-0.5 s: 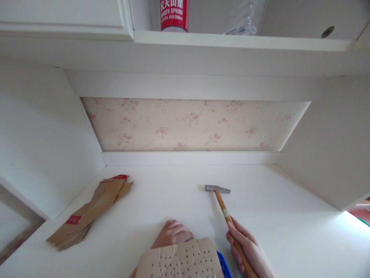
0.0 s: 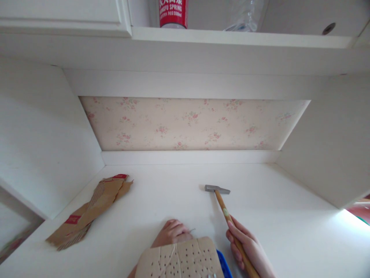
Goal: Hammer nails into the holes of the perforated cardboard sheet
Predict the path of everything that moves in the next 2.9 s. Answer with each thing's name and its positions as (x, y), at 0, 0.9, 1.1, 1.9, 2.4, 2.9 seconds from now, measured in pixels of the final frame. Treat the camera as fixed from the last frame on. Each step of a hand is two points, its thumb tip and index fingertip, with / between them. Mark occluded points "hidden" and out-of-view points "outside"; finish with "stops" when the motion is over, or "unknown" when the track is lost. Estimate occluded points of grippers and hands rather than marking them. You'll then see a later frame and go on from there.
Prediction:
wooden-handled hammer: (228, 219) (229, 220) (233, 222) (234, 228) stops
left hand: (190, 243)/(191, 240) (179, 226)/(182, 229) (168, 219)/(172, 222) (216, 262)/(215, 264) (220, 255)/(221, 260) (220, 258)/(220, 264)

